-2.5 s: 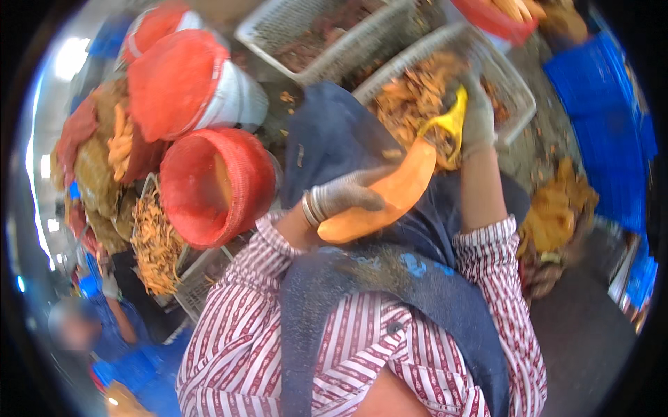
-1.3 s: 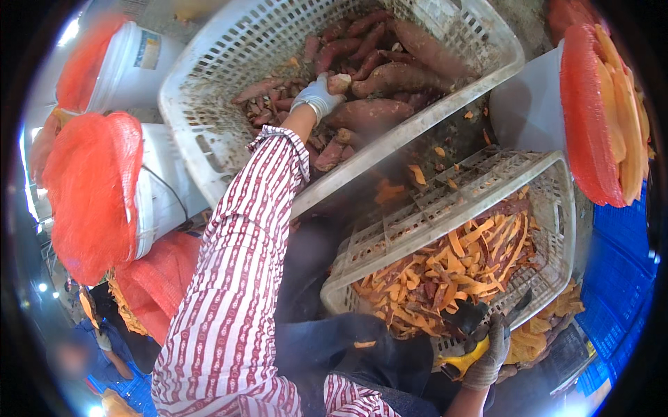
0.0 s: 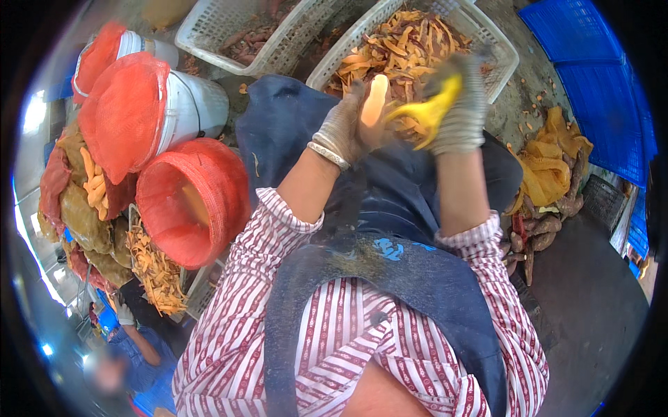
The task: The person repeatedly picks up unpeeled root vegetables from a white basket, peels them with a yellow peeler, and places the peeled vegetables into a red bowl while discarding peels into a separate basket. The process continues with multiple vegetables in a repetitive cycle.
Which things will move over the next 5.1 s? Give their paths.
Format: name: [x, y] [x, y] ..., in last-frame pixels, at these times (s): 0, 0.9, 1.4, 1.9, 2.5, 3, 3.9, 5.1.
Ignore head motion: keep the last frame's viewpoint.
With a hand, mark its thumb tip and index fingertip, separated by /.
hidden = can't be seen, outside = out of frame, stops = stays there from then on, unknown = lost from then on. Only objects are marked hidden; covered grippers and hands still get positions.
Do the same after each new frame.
small sweet potato: [374, 111] [375, 109] [371, 112] [368, 119] [369, 126] [367, 125] [369, 114] [369, 126]
yellow peeler with knife blade: [434, 107] [486, 78] [483, 78] [427, 77] [428, 83] [403, 118] [447, 94] [404, 96]
left hand: [357, 83]/[386, 91] [355, 80]/[389, 94] [355, 82]/[389, 96] [349, 93]/[384, 104] [364, 114]/[381, 119] [366, 106]/[386, 114] [362, 107]/[375, 105] [350, 96]/[376, 109]
right hand: [470, 53]/[459, 60] [516, 55]/[506, 56] [491, 44]/[481, 50] [458, 39]/[452, 49] [444, 38]/[440, 40] [429, 67]/[420, 71] [485, 57]/[474, 58] [431, 46]/[418, 52]

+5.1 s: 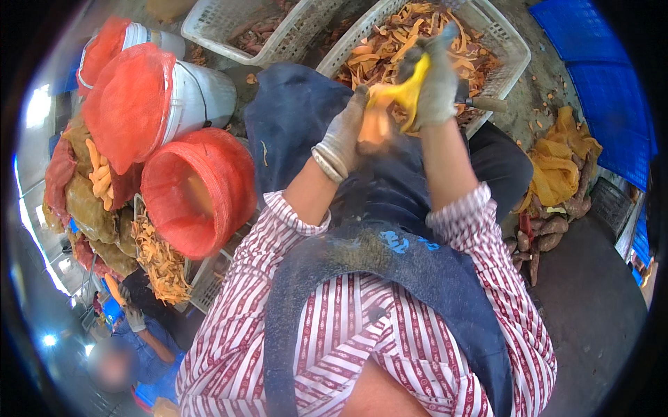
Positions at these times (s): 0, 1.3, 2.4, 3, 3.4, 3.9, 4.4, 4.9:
small sweet potato: [375, 119] [401, 104] [357, 116] [373, 105] [380, 109] [370, 110] [364, 133] [367, 135]
yellow peeler with knife blade: [410, 89] [408, 146] [442, 140] [455, 100] [450, 80] [437, 88] [422, 73] [453, 80]
left hand: [355, 89]/[382, 101] [389, 123]/[410, 76] [350, 102]/[373, 109] [381, 124]/[367, 92] [382, 127]/[372, 90] [372, 123]/[371, 88] [368, 129]/[381, 115] [344, 107]/[400, 118]
right hand: [437, 37]/[423, 44] [411, 82]/[389, 86] [391, 116]/[396, 106] [489, 47]/[472, 51] [484, 34]/[475, 44] [461, 49]/[455, 56] [451, 29]/[442, 33] [485, 49]/[475, 56]

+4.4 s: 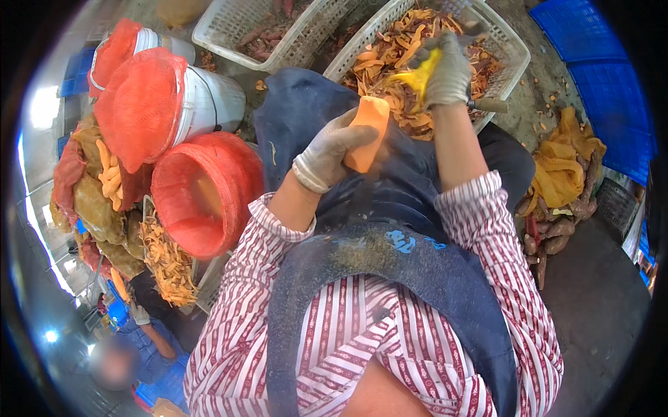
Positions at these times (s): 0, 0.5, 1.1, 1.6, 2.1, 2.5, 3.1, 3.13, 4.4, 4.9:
small sweet potato: [366, 133] [369, 135] [378, 129] [196, 191] hidden hidden hidden hidden hidden hidden
large tapered sweet potato: hidden hidden hidden hidden [329, 23] [332, 20] [290, 25] [298, 31] [371, 136] [375, 131]
yellow peeler with knife blade: [421, 76] [452, 81] [417, 94] [470, 98] [468, 87] [462, 83] [426, 52] [418, 48] [428, 138] [445, 92]
left hand: [369, 129]/[383, 117] [347, 109]/[400, 119] [385, 145]/[367, 116] [191, 150]/[202, 140] [313, 31]/[310, 20] [326, 33]/[312, 25] [278, 36]/[279, 25] [287, 44]/[283, 28] [346, 133]/[381, 123] [337, 110]/[385, 119]
right hand: [446, 31]/[438, 36] [481, 50]/[471, 57] [435, 46]/[430, 51] [483, 51]/[479, 61] [468, 57]/[465, 65] [460, 57]/[459, 64] [409, 53]/[416, 41] [403, 51]/[409, 38] [462, 61]/[446, 63] [479, 41]/[468, 49]

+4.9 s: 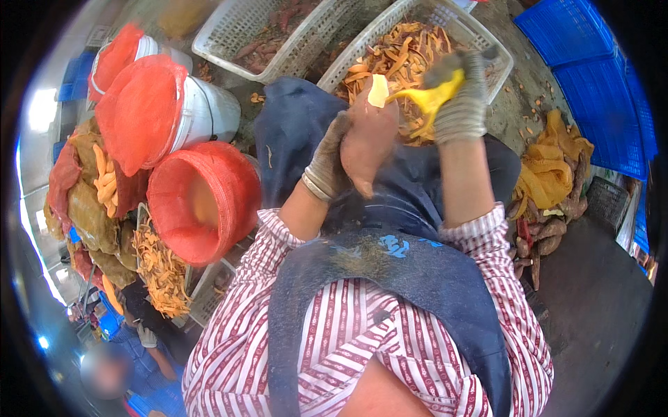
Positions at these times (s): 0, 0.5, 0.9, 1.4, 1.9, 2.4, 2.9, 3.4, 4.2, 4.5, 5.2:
large tapered sweet potato: [371, 133] [377, 133] [367, 135] [382, 150] [380, 136] [375, 120] [372, 125] [379, 133] [370, 149] [373, 131] [377, 140]
yellow peeler with knife blade: [436, 96] [459, 98] [484, 59] [477, 73] [427, 97] [416, 122] [463, 96] [501, 61] [463, 73] [419, 117] [450, 68]
left hand: [335, 112]/[380, 123] [342, 114]/[383, 117] [326, 118]/[374, 114] [342, 130]/[387, 128] [345, 102]/[397, 106] [339, 92]/[388, 94] [336, 100]/[388, 103] [349, 104]/[395, 114] [347, 136]/[370, 120] [339, 107]/[389, 111] [346, 117]/[394, 124]
right hand: [466, 48]/[456, 55] [497, 48]/[483, 54] [505, 36]/[498, 39] [500, 40]/[490, 43] [452, 41]/[442, 40] [453, 60]/[437, 62] [500, 54]/[486, 58] [522, 35]/[508, 35] [484, 34]/[478, 45] [455, 58]/[436, 61] [475, 34]/[466, 41]

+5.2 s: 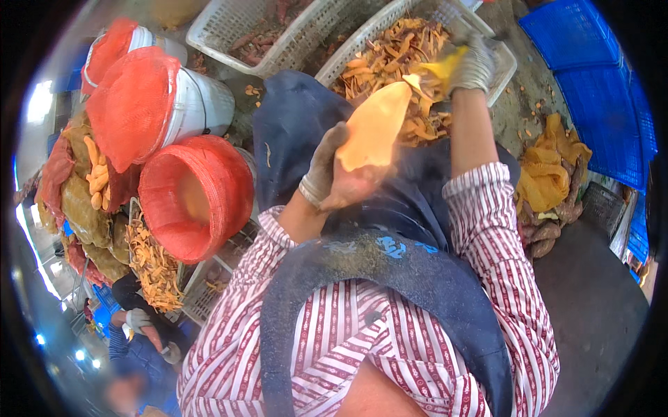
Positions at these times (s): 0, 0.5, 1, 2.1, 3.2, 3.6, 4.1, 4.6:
yellow peeler with knife blade: [447, 67] [412, 102] [424, 127] [458, 99] [476, 56] [471, 62] [460, 73] [457, 76]
left hand: [338, 121]/[387, 125] [337, 108]/[387, 114] [346, 115]/[392, 124] [343, 121]/[383, 127] [355, 126]/[386, 137] [345, 138]/[378, 137] [335, 115]/[380, 121] [321, 118]/[380, 123]
right hand: [475, 33]/[465, 40] [437, 33]/[411, 34] [459, 57]/[441, 60] [498, 47]/[483, 55] [500, 19]/[488, 25] [494, 28]/[483, 33] [494, 42]/[485, 45] [485, 44]/[477, 48]

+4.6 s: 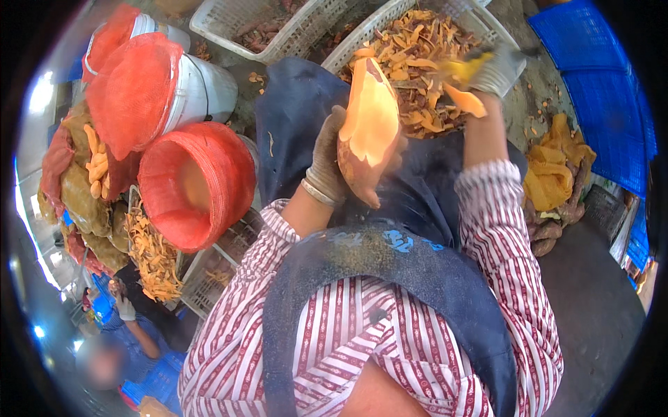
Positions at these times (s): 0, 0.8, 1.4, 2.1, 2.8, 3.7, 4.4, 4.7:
large tapered sweet potato: [369, 129] [381, 148] [372, 142] [470, 124] [400, 157] [366, 148] [356, 128] [375, 150]
yellow peeler with knife blade: [469, 68] [426, 93] [472, 55] [435, 166] [493, 158] [493, 67] [464, 83] [423, 68]
left hand: [328, 102]/[389, 110] [357, 118]/[393, 129] [340, 115]/[387, 132] [436, 130]/[478, 51] [368, 113]/[429, 120] [341, 122]/[394, 123] [334, 107]/[377, 106] [374, 136]/[396, 108]
right hand: [499, 38]/[491, 41] [434, 26]/[425, 32] [494, 20]/[489, 26] [456, 85]/[429, 75] [556, 107]/[540, 93] [521, 26]/[515, 31] [458, 44]/[458, 48] [451, 13]/[445, 22]

